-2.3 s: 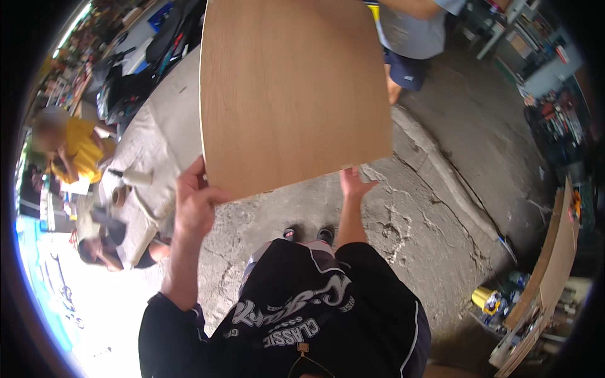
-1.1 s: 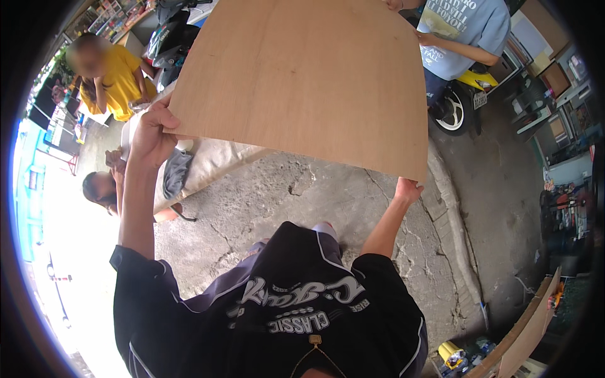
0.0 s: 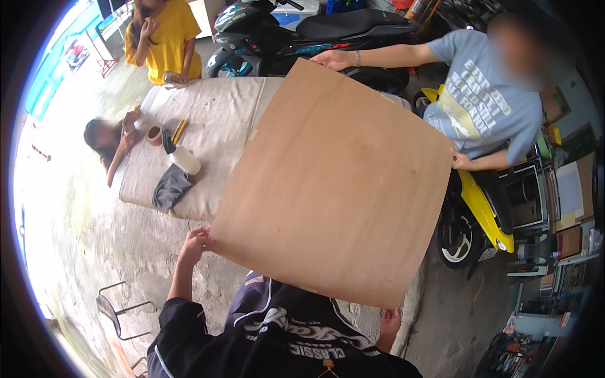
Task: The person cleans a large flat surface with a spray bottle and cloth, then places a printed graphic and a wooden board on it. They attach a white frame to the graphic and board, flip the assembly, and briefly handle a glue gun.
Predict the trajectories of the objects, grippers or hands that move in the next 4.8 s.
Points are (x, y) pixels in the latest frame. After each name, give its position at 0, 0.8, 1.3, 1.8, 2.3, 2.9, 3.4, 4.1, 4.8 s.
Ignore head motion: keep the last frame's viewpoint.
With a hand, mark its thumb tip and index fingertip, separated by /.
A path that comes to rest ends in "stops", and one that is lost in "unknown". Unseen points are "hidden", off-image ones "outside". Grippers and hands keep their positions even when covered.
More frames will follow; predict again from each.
plywood board with blue and red printed graphic: (340, 180) (339, 152) (330, 148) (330, 151) (327, 151) (322, 152) (325, 151) (320, 150) (329, 152)
left hand: (210, 240)/(211, 231) (234, 214)/(232, 205) (234, 216)/(231, 207) (240, 213)/(235, 208) (239, 212)/(236, 209) (245, 211)/(243, 209) (246, 209)/(243, 210) (245, 210)/(239, 214) (242, 206)/(233, 212)
right hand: (399, 307)/(395, 305) (414, 261)/(413, 259) (410, 237)/(411, 236) (405, 235)/(406, 234) (406, 234)/(407, 233) (402, 237)/(407, 229) (384, 220)/(389, 217) (411, 236)/(415, 234) (405, 233)/(409, 232)

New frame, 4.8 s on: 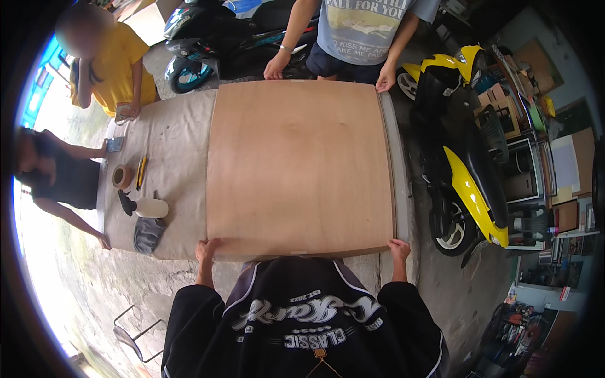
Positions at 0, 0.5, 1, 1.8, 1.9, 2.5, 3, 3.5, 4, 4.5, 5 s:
plywood board with blue and red printed graphic: (299, 165) (300, 165) (291, 159) (297, 160) (298, 160) (295, 160) (304, 182) stops
left hand: (217, 239)/(210, 244) (216, 240)/(209, 243) (214, 245)/(211, 245) (217, 246)/(209, 247) (218, 246)/(210, 246) (211, 220)/(197, 215) (227, 100)/(225, 95) (225, 97)/(226, 100) (228, 94)/(225, 99) (223, 90)/(225, 91) (215, 82)/(219, 84)
right hand: (389, 243)/(393, 240) (390, 244)/(395, 241) (243, 143)/(247, 115) (303, 245)/(305, 243) (303, 245)/(307, 241) (314, 247)/(319, 243) (248, 287)/(249, 286) (236, 278)/(238, 277) (237, 275)/(241, 277) stops

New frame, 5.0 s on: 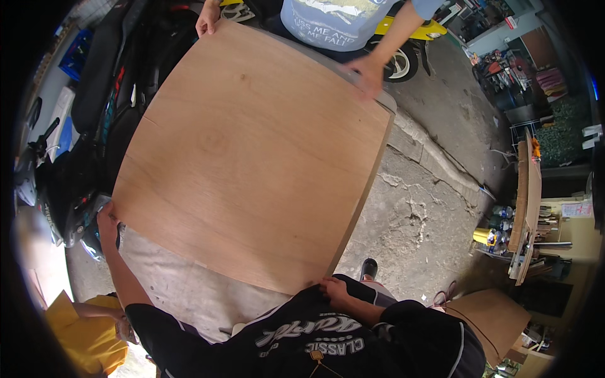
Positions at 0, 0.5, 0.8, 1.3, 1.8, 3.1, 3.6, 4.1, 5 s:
plywood board with blue and red printed graphic: (253, 153) (236, 145) (239, 153) (263, 211) (249, 231) (424, 109) (458, 109) (431, 134) (252, 148)
left hand: (109, 204)/(113, 202) (66, 222)/(72, 216) (45, 251)/(49, 240) unknown
right hand: (319, 281)/(321, 279) (311, 281)/(312, 280) (310, 280)/(308, 276) (303, 287)/(298, 277) (299, 299)/(303, 264) outside outside unknown

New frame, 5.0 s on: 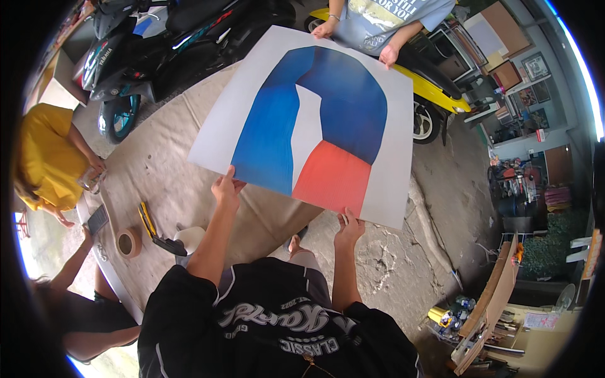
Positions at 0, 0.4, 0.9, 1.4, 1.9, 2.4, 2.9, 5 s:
plywood board with blue and red printed graphic: (312, 123) (323, 106) (320, 108) (307, 118) (323, 116) (323, 111) (323, 120) hidden
left hand: (232, 166)/(233, 173) (234, 171)/(235, 180) (232, 172)/(233, 182) (221, 157)/(207, 171) (203, 183)/(191, 169) (200, 181)/(197, 174) (196, 182)/(192, 171) (460, 108)/(459, 109)
right hand: (349, 209)/(356, 206) (350, 194)/(346, 193) (350, 190)/(343, 192) (356, 199)/(353, 202) (373, 200)/(377, 189) (372, 199)/(378, 194) (373, 199)/(379, 196) (476, 161)/(475, 162)

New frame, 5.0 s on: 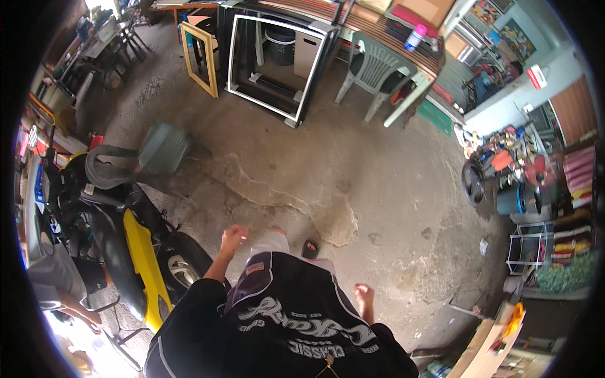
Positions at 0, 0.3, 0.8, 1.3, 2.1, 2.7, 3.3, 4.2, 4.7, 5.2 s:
white picture frame: (276, 68) (276, 68) (276, 68) (273, 64) (264, 75) (241, 77) (315, 307) outside outside (123, 377)
left hand: (244, 232)/(246, 233) (244, 99)/(246, 102) (282, 30)/(284, 33) (273, 35)/(276, 35) (263, 34)/(261, 37) (242, 37)/(240, 40) (400, 354)/(388, 359) unknown
right hand: (356, 288)/(355, 288) (381, 156)/(381, 158) (318, 102)/(322, 106) (335, 74)/(336, 76) (327, 73)/(324, 81) (324, 108)/(323, 115) (273, 156)/(268, 169) outside outside (117, 369)/(119, 368)

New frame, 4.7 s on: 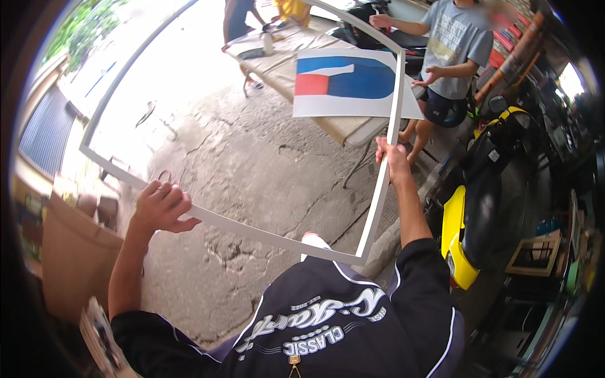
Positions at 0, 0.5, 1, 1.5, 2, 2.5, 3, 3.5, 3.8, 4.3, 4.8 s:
white picture frame: (255, 118) (320, 73) (341, 70) (348, 73) (348, 82) (353, 89) (355, 92) (353, 92) (354, 97) stops
left hand: (200, 216)/(180, 202) (255, 96)/(254, 87) (283, 68)/(287, 62) (293, 69)/(298, 64) (292, 75)/(296, 71) (293, 81)/(297, 79) (293, 81)/(298, 79) (300, 73)/(304, 66) (301, 63)/(295, 62) (303, 62)/(301, 62) (303, 62)/(303, 61)
right hand: (378, 139)/(380, 142) (381, 121)/(381, 125) (363, 118)/(361, 122) (348, 115)/(349, 120) (312, 124)/(312, 129) (298, 138)/(303, 146) (296, 144)/(297, 150) (297, 139)/(295, 145) (298, 139)/(296, 144) (298, 137)/(296, 145) (294, 142)/(294, 145)

